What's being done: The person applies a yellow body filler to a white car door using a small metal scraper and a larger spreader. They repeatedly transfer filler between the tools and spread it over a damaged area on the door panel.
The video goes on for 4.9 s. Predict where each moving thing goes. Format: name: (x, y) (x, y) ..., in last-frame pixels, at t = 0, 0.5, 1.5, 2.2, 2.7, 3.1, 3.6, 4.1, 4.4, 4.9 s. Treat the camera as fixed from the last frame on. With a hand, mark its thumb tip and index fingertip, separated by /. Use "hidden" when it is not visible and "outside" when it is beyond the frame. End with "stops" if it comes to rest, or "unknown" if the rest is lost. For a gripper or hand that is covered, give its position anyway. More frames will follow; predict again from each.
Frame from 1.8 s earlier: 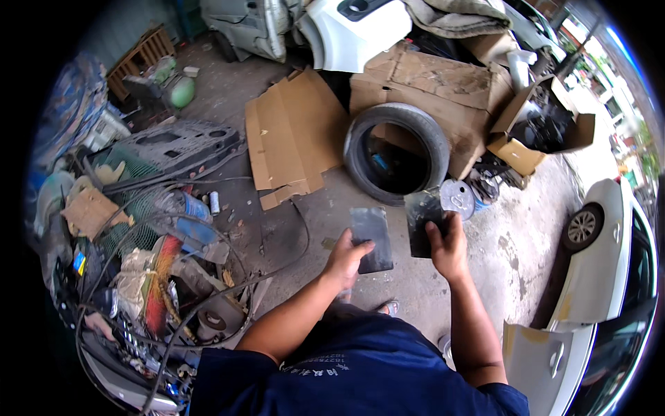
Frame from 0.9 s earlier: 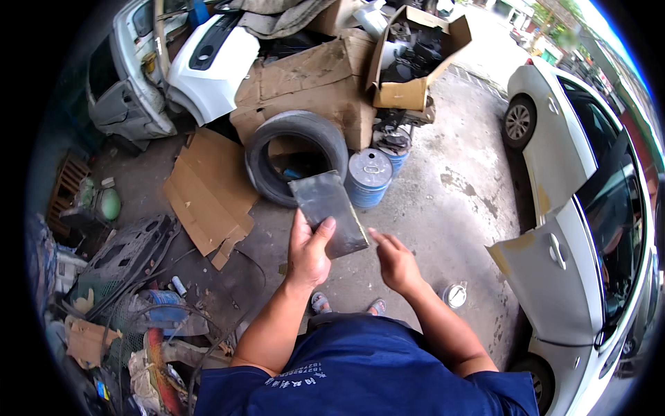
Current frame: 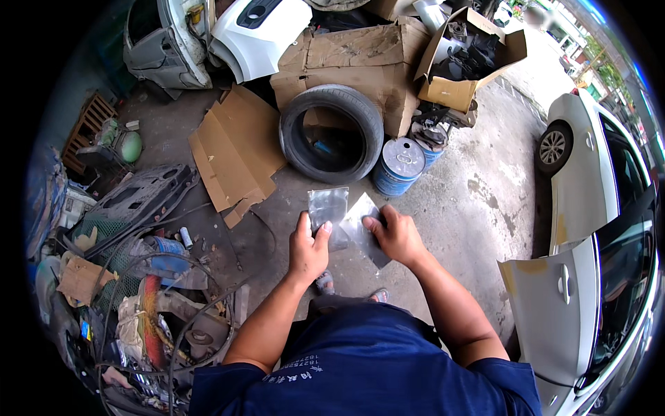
dark metal filler spreader: (328, 216) (309, 199) (355, 210) (363, 209) (376, 189) (377, 199) (371, 172) (369, 175) (370, 173) (360, 149)
shiny metal scraper: (367, 230) (371, 231) (398, 197) (402, 204) (383, 218) (403, 204) (383, 233) (390, 219) (395, 210) (370, 246)
left hand: (327, 225)/(323, 214) (308, 202)/(304, 183) (350, 221)/(363, 201) (356, 225)/(371, 199) (348, 201)/(376, 180) (361, 199)/(379, 182) (356, 187)/(369, 169) (357, 183)/(369, 164) (360, 180)/(372, 162) (349, 164)/(348, 143)
right hand: (370, 220)/(385, 221) (371, 224)/(377, 202) (402, 200)/(396, 177) (408, 198)/(404, 178) (387, 209)/(379, 187) (408, 197)/(402, 176) (390, 219)/(379, 201) (396, 209)/(390, 191) (401, 204)/(395, 185) (382, 226)/(376, 206)

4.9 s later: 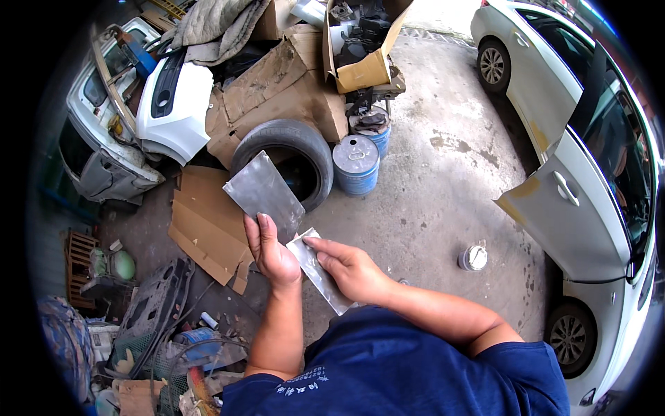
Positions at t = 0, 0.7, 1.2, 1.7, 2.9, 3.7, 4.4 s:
dark metal filler spreader: (265, 197) (278, 196) (276, 193) (270, 193) (282, 216) (312, 195) (304, 201)
shiny metal scraper: (321, 271) (328, 238) (322, 256) (317, 262) (365, 213) (333, 257) (370, 200)
left hand: (259, 217)/(256, 196) (272, 220)/(273, 196) (268, 218)/(269, 193) (264, 214)/(266, 191) (271, 213)/(280, 190) (292, 194)/(323, 196) (302, 206)/(294, 177)
right hand: (321, 249)/(309, 234) (324, 229)/(310, 214) (322, 238)/(309, 225) (320, 238)/(306, 223) (366, 197)/(349, 179) (332, 232)/(318, 221) (367, 180)/(356, 162)

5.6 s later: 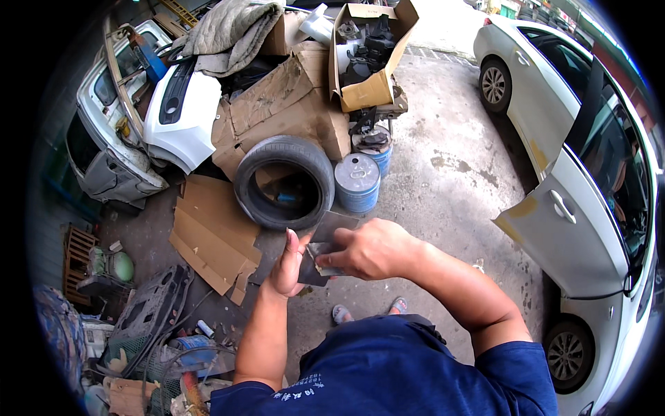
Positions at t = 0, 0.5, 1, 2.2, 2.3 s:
dark metal filler spreader: (325, 241) (320, 241) (314, 222) (326, 219) (329, 218)
shiny metal scraper: (330, 259) (348, 245) (351, 239) (361, 263) (363, 257)
left hand: (285, 229)/(334, 227) (284, 225)/(330, 222) (302, 229)/(318, 207) (326, 228)/(297, 198) (328, 229)/(300, 198)
right hand: (352, 260)/(331, 254) (357, 253)/(338, 244) (355, 229)/(344, 211) (363, 241)/(355, 223) (362, 244)/(355, 225)

